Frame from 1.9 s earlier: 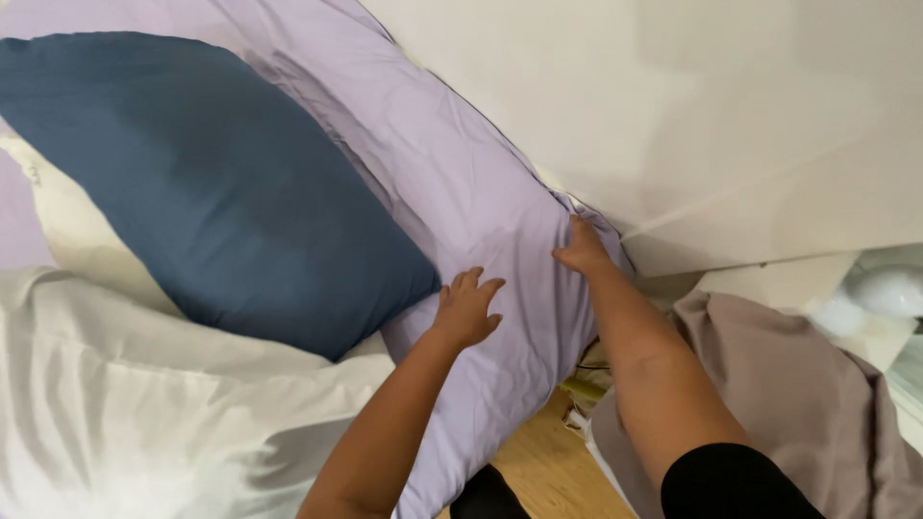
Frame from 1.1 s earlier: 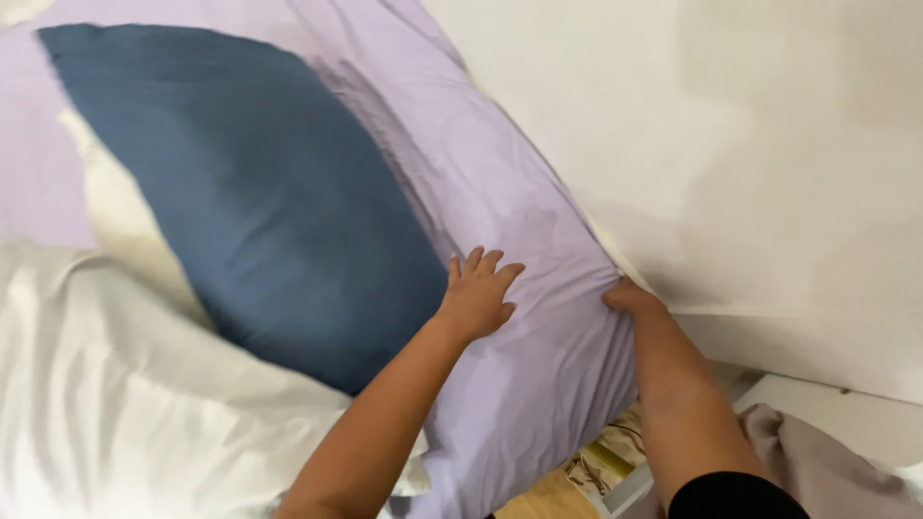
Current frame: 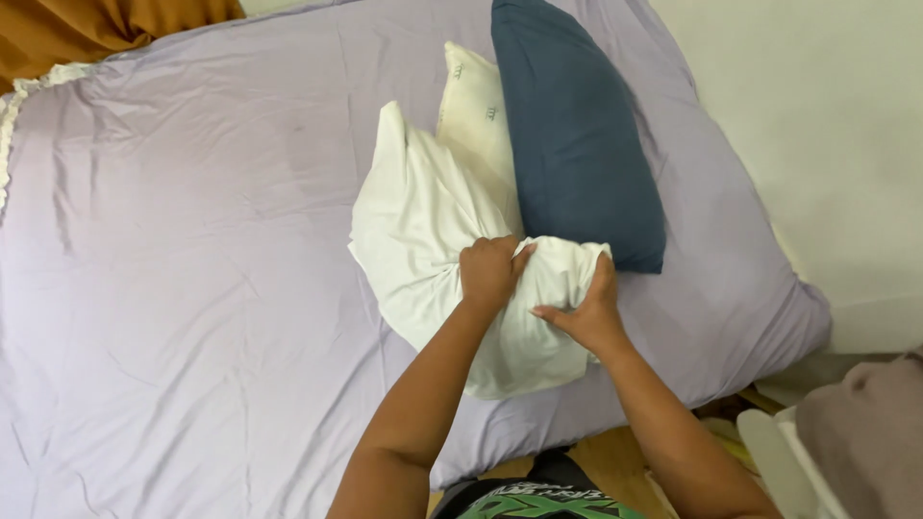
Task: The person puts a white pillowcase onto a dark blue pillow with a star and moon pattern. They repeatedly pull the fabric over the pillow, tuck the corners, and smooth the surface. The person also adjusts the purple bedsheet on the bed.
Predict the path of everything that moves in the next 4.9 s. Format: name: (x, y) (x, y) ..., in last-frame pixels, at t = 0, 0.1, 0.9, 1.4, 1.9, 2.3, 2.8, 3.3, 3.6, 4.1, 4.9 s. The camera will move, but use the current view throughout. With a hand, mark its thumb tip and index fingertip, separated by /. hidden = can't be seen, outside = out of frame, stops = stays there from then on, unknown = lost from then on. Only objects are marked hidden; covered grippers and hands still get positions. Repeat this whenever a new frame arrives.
white pillowcase: (461, 267) (454, 265) (508, 259) (504, 252) (492, 250) (493, 255) (488, 253) (499, 236) (513, 224) (519, 221) (515, 236)
navy star and moon pillow: hidden hidden hidden hidden hidden hidden hidden (377, 149) (354, 187) hidden hidden
left hand: (533, 246)/(512, 256) (526, 233)/(506, 243) (532, 288)/(541, 235) (497, 237)/(501, 231) (534, 197)/(526, 187) (498, 195)/(497, 196) (527, 242)/(527, 225) (510, 171)/(513, 163) (501, 157)/(509, 152) (446, 190)/(428, 188) (492, 230)/(504, 202)
right hand: (537, 312)/(591, 252) (535, 307)/(597, 243) (610, 282)/(627, 275) (502, 274)/(506, 278) (501, 263)/(510, 271) (548, 227)/(563, 219) (496, 244)/(495, 245) (520, 271)/(569, 253) (586, 249)/(592, 240) (548, 188)/(541, 181) (602, 178)/(637, 176)

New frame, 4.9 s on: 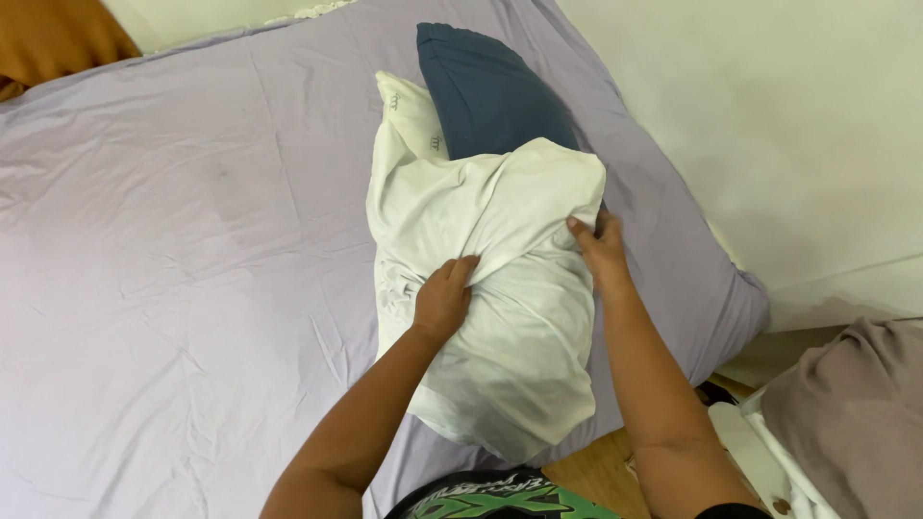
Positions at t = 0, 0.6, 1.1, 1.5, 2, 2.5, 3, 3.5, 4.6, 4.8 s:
white pillowcase: (487, 288) (448, 300) (437, 307) (427, 322) (428, 304) (430, 307) (439, 308) (450, 313) (479, 301) (483, 291)
left hand: (463, 288)/(472, 257) (481, 253)/(475, 237) (464, 285)/(461, 277) (441, 267)/(437, 224) (467, 272)/(471, 243) (484, 327)/(481, 319) (430, 268)/(426, 247) (429, 271)/(425, 261) (431, 362)/(410, 288) (435, 334)/(420, 281)
right hand: (568, 218)/(600, 210) (482, 307)/(489, 256) (504, 260)/(507, 249) (476, 268)/(480, 267) (491, 270)/(501, 267) (482, 259)/(487, 246) (462, 304)/(463, 300) (499, 307)/(504, 303) (529, 249)/(529, 242) (544, 225)/(547, 221)

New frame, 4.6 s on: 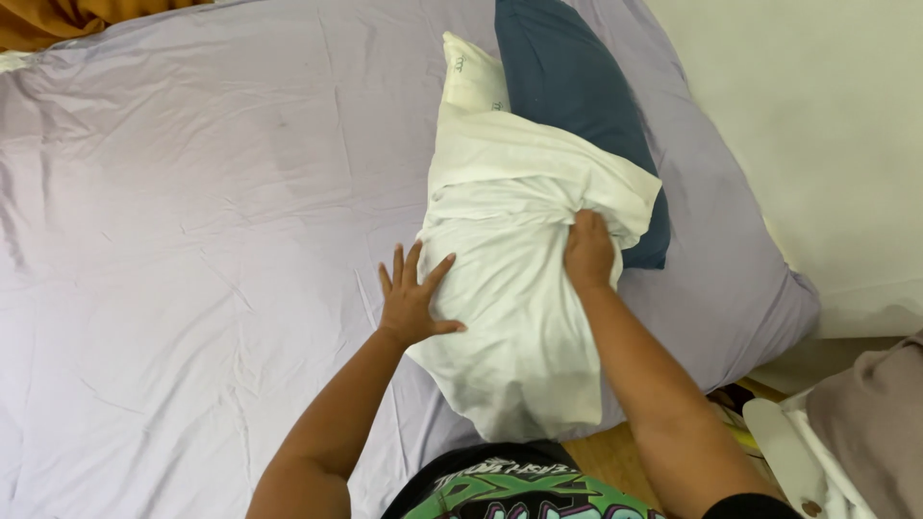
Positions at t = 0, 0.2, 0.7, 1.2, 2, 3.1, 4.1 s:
white pillowcase: (519, 274) (524, 265) (527, 263) (519, 287) (509, 295) (544, 142) (577, 179)
navy star and moon pillow: hidden hidden (452, 409) (544, 431) (539, 440) (497, 325) (470, 370)
left hand: (467, 328)/(454, 254) (472, 303)/(462, 249) (484, 256)/(480, 233) (493, 323)/(483, 271) (478, 268)/(484, 261) (468, 154)/(448, 111) (495, 256)/(505, 227)
right hand: (574, 228)/(574, 221) (592, 203)/(596, 200) (570, 257)/(571, 246) (567, 250)/(560, 235) (541, 281)/(538, 256) (648, 73)/(656, 34) (510, 287)/(538, 271)

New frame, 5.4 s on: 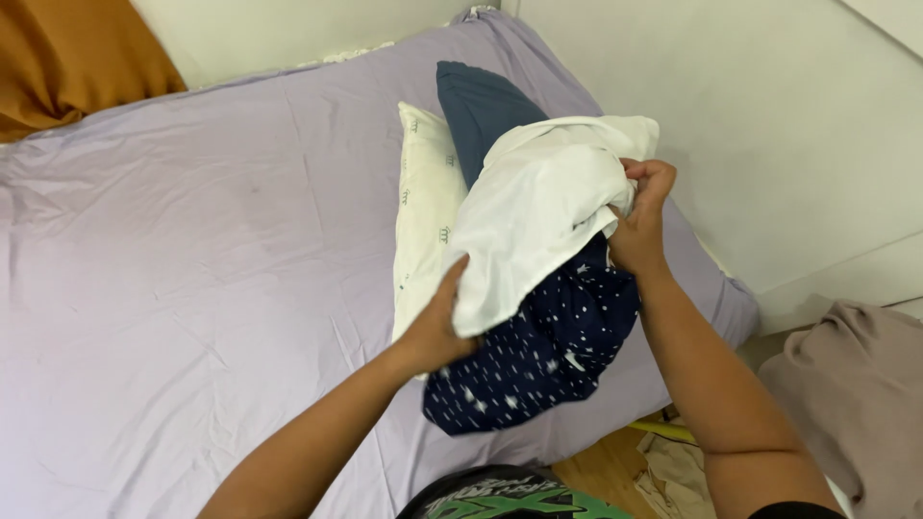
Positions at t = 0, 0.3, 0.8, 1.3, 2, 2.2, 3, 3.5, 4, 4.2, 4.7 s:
white pillowcase: (537, 202) (551, 193) (736, 362) (791, 444) (756, 505) (761, 476) (597, 424) (561, 437) (561, 409) (571, 422) (545, 462)
navy star and moon pillow: (537, 346) (529, 289) (654, 307) (627, 392) (707, 376) (734, 302) (495, 300) (482, 349) (440, 296) hidden hidden
left hand: (479, 344)/(462, 258) (439, 202)/(431, 179) (580, 156)/(565, 141) (537, 296)/(538, 328) (565, 287)/(557, 240) (554, 261)/(536, 192) (352, 188)/(323, 184) (495, 461)/(495, 384) (407, 323)/(415, 297) (370, 336)/(375, 297) (310, 331)/(300, 313)
right hand: (590, 199)/(633, 173) (606, 233)/(655, 222) outside outside outside outside outside/(922, 308) (804, 300)/(815, 322) (888, 309)/(885, 333) (918, 313)/outside (863, 395)/(834, 371)

